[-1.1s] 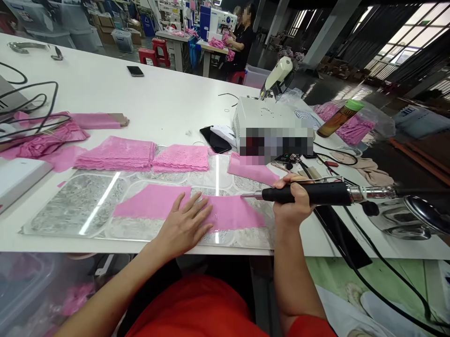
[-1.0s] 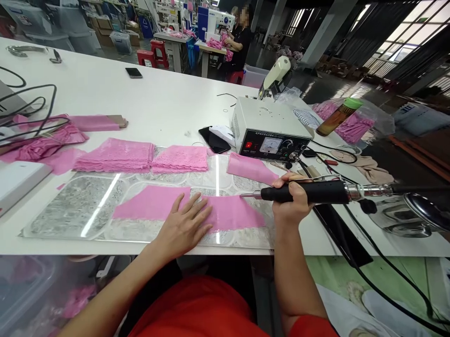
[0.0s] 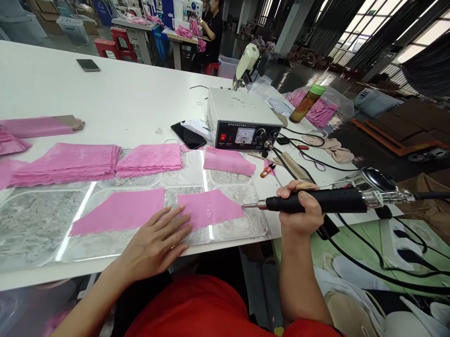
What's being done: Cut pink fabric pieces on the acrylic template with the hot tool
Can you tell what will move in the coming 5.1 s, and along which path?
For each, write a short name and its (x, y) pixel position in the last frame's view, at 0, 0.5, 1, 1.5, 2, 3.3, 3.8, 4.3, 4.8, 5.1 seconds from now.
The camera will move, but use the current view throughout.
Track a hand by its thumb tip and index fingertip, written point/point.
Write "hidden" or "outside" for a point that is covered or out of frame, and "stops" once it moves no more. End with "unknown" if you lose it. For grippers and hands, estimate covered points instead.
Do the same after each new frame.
black handheld hot tool: (318, 201) (314, 200) (300, 196) (296, 193) (285, 187) (261, 183) (281, 185) (280, 185) (278, 182) (260, 180)
right hand: (301, 195)/(299, 191) (295, 194)/(294, 192) (285, 190)/(284, 186) (280, 188)/(279, 185) (268, 181)/(267, 178) (246, 178)/(246, 175) (264, 181)/(263, 177) (262, 181)/(262, 178) (263, 177)/(262, 173) (244, 175)/(244, 172)

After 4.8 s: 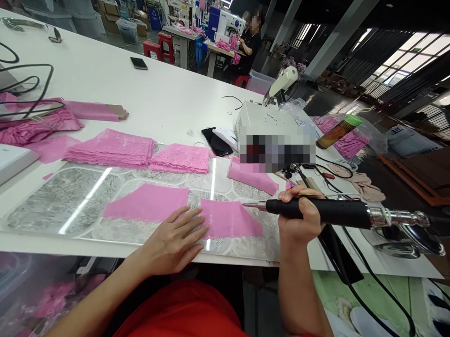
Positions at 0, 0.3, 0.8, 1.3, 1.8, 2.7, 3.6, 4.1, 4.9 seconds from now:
black handheld hot tool: (320, 211) (300, 204) (293, 202) (280, 201) (274, 200) (261, 201) (264, 209) (273, 210) (281, 232)
pink layered fabric panel: (229, 219) (229, 219) (229, 219) (229, 219) (229, 219) (229, 219) (229, 219) (229, 219) (213, 208)
left hand: (200, 241)/(211, 230) (200, 240)/(209, 229) (200, 240)/(209, 228) (201, 241)/(208, 229) (201, 242)/(207, 230) (195, 240)/(205, 233) (194, 244)/(207, 238) (193, 246)/(207, 239) (247, 217)/(248, 216)
right hand: (303, 201)/(301, 197) (282, 195)/(283, 192) (276, 194)/(275, 191) (264, 193)/(265, 189) (258, 192)/(259, 189) (244, 196)/(245, 191) (248, 207)/(247, 200) (259, 205)/(257, 198) unknown

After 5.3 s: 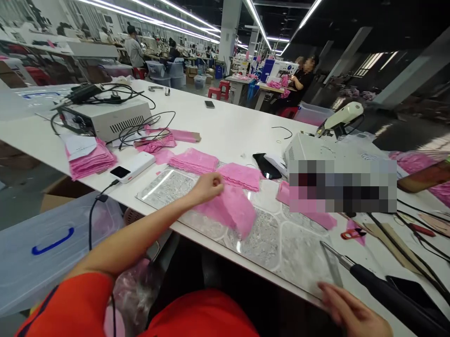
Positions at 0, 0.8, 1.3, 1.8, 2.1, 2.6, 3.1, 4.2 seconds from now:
pink layered fabric panel: (207, 211) (219, 208) (215, 206) (212, 179) (198, 142) (185, 157) (185, 157) hidden
pink layered fabric panel: (235, 208) (213, 203) (208, 201) (205, 175) (193, 138) (189, 156) stops
left hand: (222, 186)/(224, 187) (191, 200)/(192, 201) (188, 207)/(193, 202) (188, 163)/(188, 167) (180, 141)/(178, 144) (222, 171)/(222, 168) (227, 163)/(228, 159) (233, 174)/(236, 174)
right hand: (309, 282)/(307, 280) (241, 201)/(240, 204) (230, 226)/(228, 220) (229, 168)/(232, 175) (216, 145)/(216, 148) (246, 178)/(245, 179) (251, 174)/(250, 172) (255, 185)/(256, 177)

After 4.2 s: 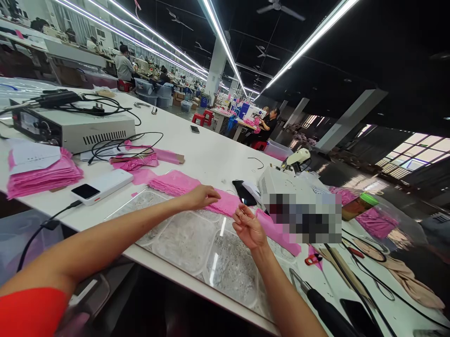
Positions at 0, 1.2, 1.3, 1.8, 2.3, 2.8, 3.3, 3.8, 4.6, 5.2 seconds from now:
pink lace piece: hidden hidden hidden hidden (222, 199) (226, 202) (204, 233) (201, 237) (197, 234) (197, 234)
left hand: (218, 202)/(220, 202) (212, 239)/(209, 241) (211, 238)/(209, 238) (208, 214)/(208, 216) (209, 198)/(210, 192) (218, 211)/(218, 199) (177, 218)/(182, 222) (178, 233)/(183, 232) (206, 200)/(207, 195) (208, 198)/(209, 194)
right hand: (239, 215)/(239, 207) (231, 255)/(209, 245) (231, 254)/(209, 245) (236, 230)/(224, 219) (234, 212)/(230, 212) (235, 211)/(232, 211) (222, 253)/(216, 255) (226, 211)/(222, 210) (220, 204)/(217, 205) (213, 200)/(211, 199)

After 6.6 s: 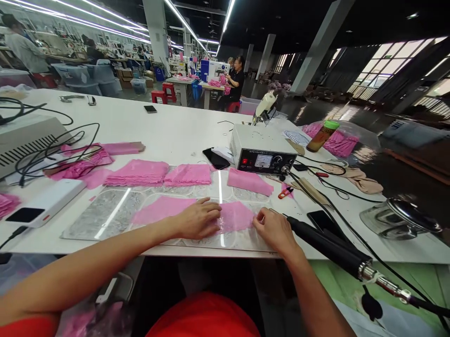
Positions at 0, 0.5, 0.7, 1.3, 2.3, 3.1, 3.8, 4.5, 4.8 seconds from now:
pink mesh piece: (250, 182) (250, 182) (250, 182) (248, 179) (233, 213) (235, 212) (237, 212) (225, 208) (225, 207)
pink mesh piece: (250, 182) (250, 182) (253, 182) (248, 179) (232, 213) (234, 213) (236, 213) (222, 209) (221, 208)
left hand: (218, 229)/(219, 223) (228, 189)/(229, 190) (236, 185)/(235, 181) (238, 180)/(238, 175) (217, 225)/(215, 230) (218, 222)/(216, 230) (221, 225)/(217, 230) (251, 219)/(248, 223) (251, 221)/(249, 222)
right hand: (256, 218)/(258, 222) (265, 202)/(264, 206) (267, 198)/(267, 203) (250, 191)/(251, 187) (253, 223)/(246, 224) (255, 217)/(253, 211) (261, 212)/(261, 217) stops

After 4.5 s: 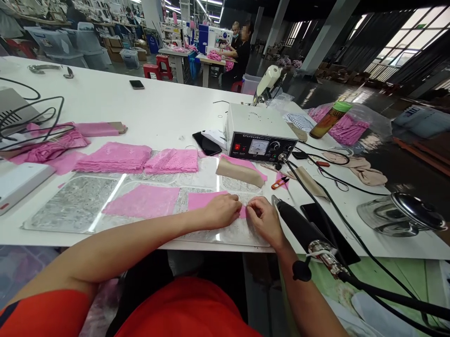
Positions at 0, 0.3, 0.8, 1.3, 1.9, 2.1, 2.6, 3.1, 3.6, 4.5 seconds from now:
pink mesh piece: (205, 201) (204, 201) (205, 201) (204, 201) (185, 219) (165, 222) (165, 222) (165, 222) (165, 222) (195, 206)
pink mesh piece: (207, 200) (205, 200) (205, 200) (205, 199) (165, 199) (154, 202) (145, 206) (145, 207) (146, 206) (137, 201)
left hand: (237, 211)/(234, 216) (237, 214)/(235, 214) (236, 211)/(235, 216) (234, 206)/(236, 212) (156, 175)/(148, 179) (138, 180)/(133, 187) (117, 208)/(120, 212) (137, 215)/(139, 205) (128, 221)/(140, 208) (181, 233)/(194, 215)
right hand: (249, 207)/(248, 211) (249, 207)/(248, 212) (250, 207)/(247, 210) (248, 210)/(245, 208) (220, 203)/(218, 199) (193, 193)/(192, 194) (179, 192)/(177, 193) (165, 226)/(154, 223) (166, 226)/(153, 222) (240, 219)/(232, 211)

